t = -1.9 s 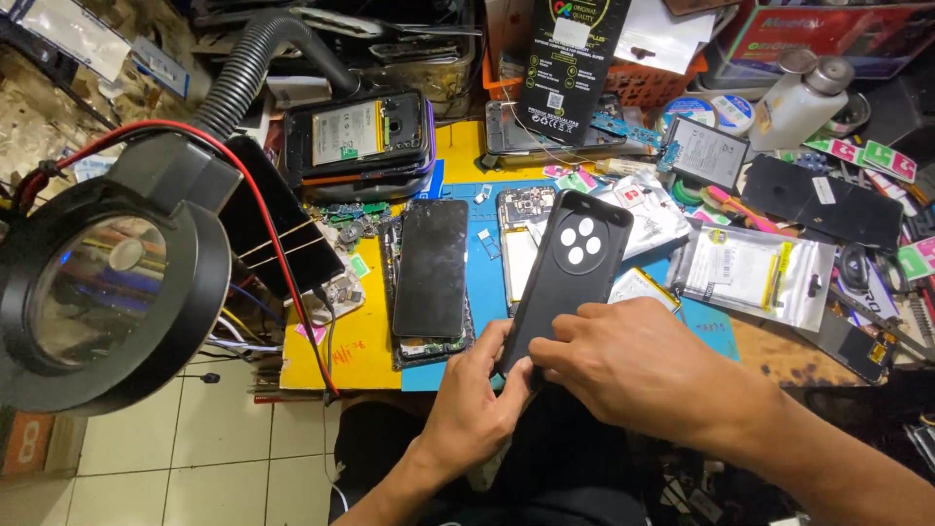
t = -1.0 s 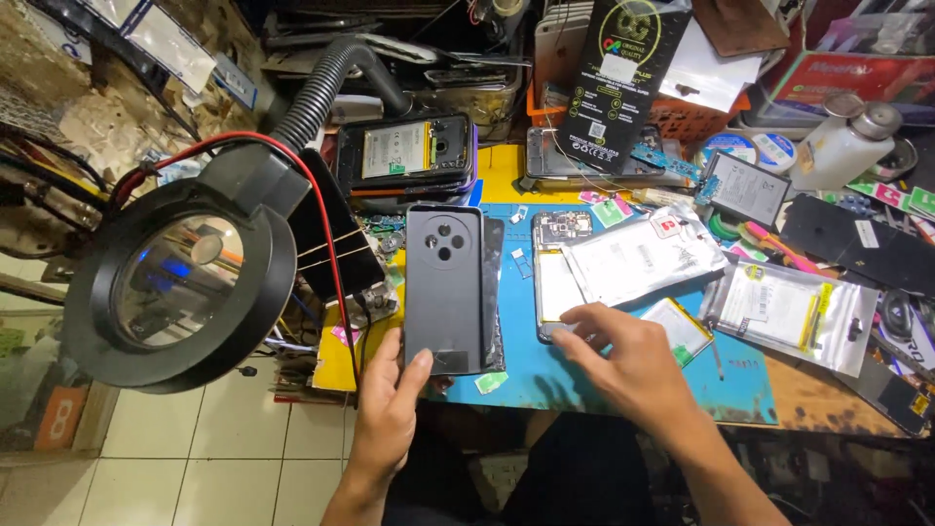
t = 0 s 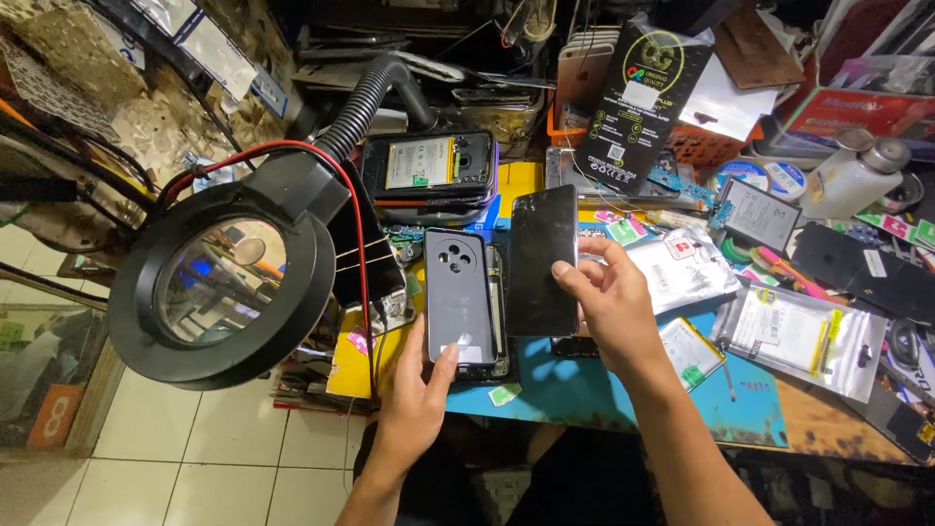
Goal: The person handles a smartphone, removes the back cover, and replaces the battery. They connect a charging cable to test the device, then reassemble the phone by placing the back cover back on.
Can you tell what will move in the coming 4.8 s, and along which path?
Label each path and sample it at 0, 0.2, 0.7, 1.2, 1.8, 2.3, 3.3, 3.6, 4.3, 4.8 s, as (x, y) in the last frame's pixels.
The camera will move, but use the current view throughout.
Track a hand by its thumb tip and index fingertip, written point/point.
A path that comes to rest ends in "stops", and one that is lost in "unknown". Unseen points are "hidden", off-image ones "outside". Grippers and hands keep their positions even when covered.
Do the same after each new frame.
black phone case: (459, 298) (466, 295) (489, 262) stops
pink smartphone: (544, 263) (526, 272) (458, 269) (467, 287) (462, 286) stops
opened phone body: (581, 300) (581, 300) (581, 300) (581, 300) (581, 300) (581, 300) (618, 295) (618, 306) (592, 339) (595, 348)
silver plastic pouch: (678, 272) (678, 272) (678, 272) (678, 272) (673, 273) (804, 257) outside stops
phone battery with pale round sticker: (576, 299) (576, 299) (576, 299) (576, 299) (576, 299) (576, 299) (590, 303) (587, 317) (569, 354) (572, 371)
left hand: (452, 349)/(428, 310) (467, 351)/(424, 299) (487, 365)/(438, 307) (513, 359)/(426, 292) (509, 352)/(457, 278) (587, 355)/(556, 295) (602, 307)/(589, 291) (588, 327)/(576, 298) (523, 304)/(606, 318) (540, 317)/(604, 342)
right hand: (558, 266)/(567, 250) (534, 273)/(540, 258) (432, 301)/(427, 261) (501, 304)/(503, 279) (689, 311)/(674, 273) (817, 279)/(804, 254) (596, 372)/(606, 331) (623, 342)/(635, 305) (619, 344)/(622, 324) (609, 331)/(614, 332)

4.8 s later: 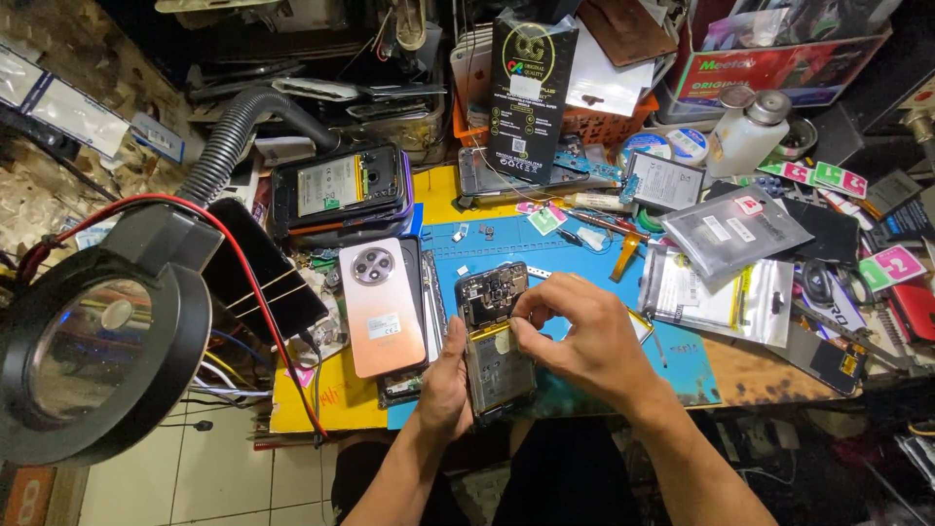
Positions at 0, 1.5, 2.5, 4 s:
opened phone body: (497, 342) (490, 333) (477, 340) (437, 108)
phone battery with pale round sticker: (500, 365) (497, 353) (647, 194) (547, 149)
left hand: (455, 318)/(525, 331) (443, 313)/(516, 313) (427, 311)/(502, 304) (432, 68)/(454, 82)
right hand: (516, 321)/(522, 321) (534, 345)/(517, 289) (672, 173)/(679, 160) (550, 162)/(568, 145)

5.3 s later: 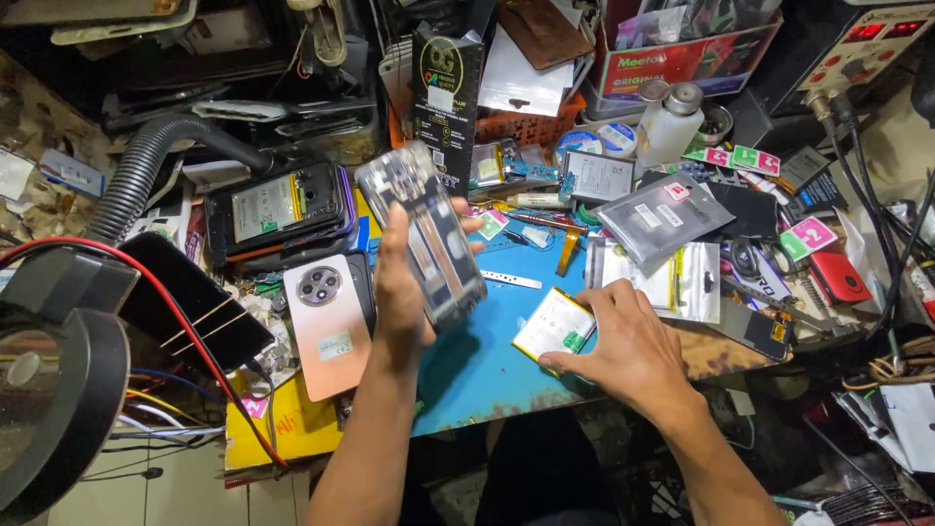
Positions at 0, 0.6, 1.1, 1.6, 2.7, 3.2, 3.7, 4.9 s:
opened phone body: (424, 237) (443, 337) (458, 333) (447, 342) (463, 351) (467, 355) (462, 355) (455, 342)
phone battery with green sticker: (555, 330) (521, 338) (457, 359) (429, 363) (438, 366) (437, 365) (429, 369) (522, 309)
left hand: (393, 214)/(437, 189) (438, 324)/(460, 296) (443, 350)/(452, 340) (439, 354)/(469, 309) (475, 354)/(489, 327) (477, 355)/(483, 328) (439, 328)/(474, 345) (477, 334)/(416, 286)
right hand: (546, 362)/(582, 300) (561, 353)/(567, 303) (508, 362)/(501, 335) (507, 369)/(487, 328) (508, 337)/(510, 314) (486, 335)/(494, 310) (483, 329)/(489, 328) (574, 315)/(584, 290)

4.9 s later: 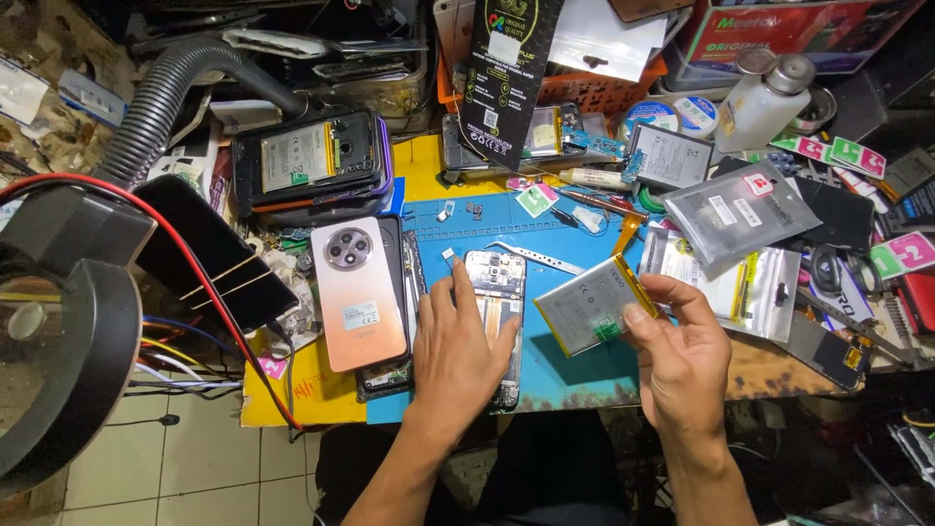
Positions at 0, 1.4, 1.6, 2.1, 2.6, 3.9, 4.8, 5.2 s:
opened phone body: (494, 324) (494, 301) (494, 301) (494, 301) (494, 301) (494, 301) (491, 325) (498, 309)
phone battery with green sticker: (593, 307) (536, 348) (535, 346) (534, 344) (535, 350) (532, 339) (548, 347) (517, 344)
left hand: (516, 317)/(454, 257) (526, 342)/(535, 324) (523, 343)/(533, 324) (526, 343)/(531, 323) (529, 340)/(533, 328) (520, 337)/(523, 320) (456, 305)/(453, 306) (481, 305)/(455, 265)
right hand: (632, 311)/(645, 285) (580, 348)/(573, 332) (576, 343)/(570, 329) (576, 338)/(568, 324) (576, 344)/(566, 328) (595, 357)/(586, 304) (579, 339)/(574, 322) (539, 320)/(542, 304)

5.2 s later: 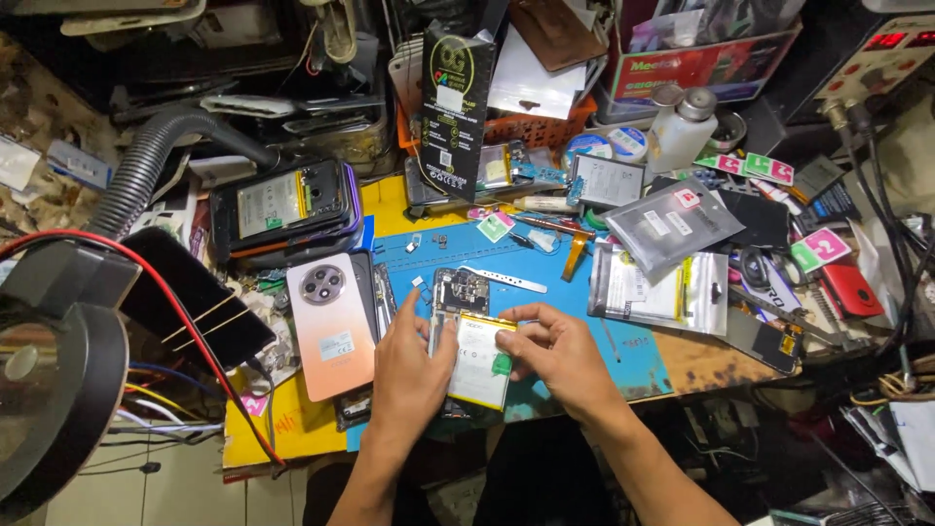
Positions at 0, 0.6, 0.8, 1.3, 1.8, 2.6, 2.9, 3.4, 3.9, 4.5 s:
opened phone body: (460, 329) (470, 336) (472, 337) (472, 338) (473, 342) (476, 351) (478, 344) (491, 340) (469, 381) (475, 387)
phone battery with green sticker: (481, 361) (473, 365) (473, 366) (471, 368) (476, 362) (479, 374) (482, 365) (494, 358) (475, 404) (479, 412)
left hand: (444, 327)/(419, 293) (436, 338)/(442, 307) (444, 344)/(443, 306) (455, 347)/(443, 304) (455, 347)/(440, 307) (462, 356)/(444, 313) (466, 351)/(446, 311) (492, 387)/(456, 313) (427, 346)/(494, 328) (423, 351)/(500, 331)
right hand: (498, 336)/(501, 322) (491, 338)/(495, 332) (488, 341)/(494, 331) (501, 359)/(492, 301) (516, 346)/(518, 308) (528, 348)/(514, 327) (506, 379)/(503, 349) (518, 375)/(518, 339) (528, 351)/(525, 344) (509, 356)/(506, 341)

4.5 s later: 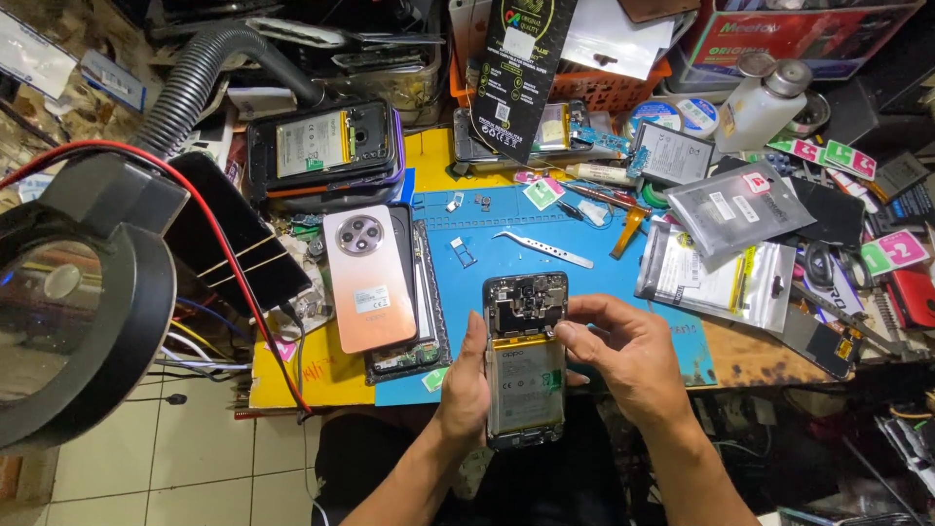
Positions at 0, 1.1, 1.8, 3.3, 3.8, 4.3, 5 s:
opened phone body: (524, 358) (531, 363) (536, 363) (524, 250) (513, 238) (514, 251) (517, 270)
left hand: (475, 315)/(555, 303) (480, 321)/(553, 322) (490, 334)/(562, 346) (539, 224)/(501, 173) (533, 214)/(492, 167) (537, 246)/(528, 197) (535, 253)/(531, 234)
right hand: (560, 330)/(556, 314) (560, 338)/(557, 321) (562, 341)/(561, 319) (528, 280)/(539, 213) (525, 266)/(520, 219) (533, 279)/(521, 230) (546, 275)/(535, 263)

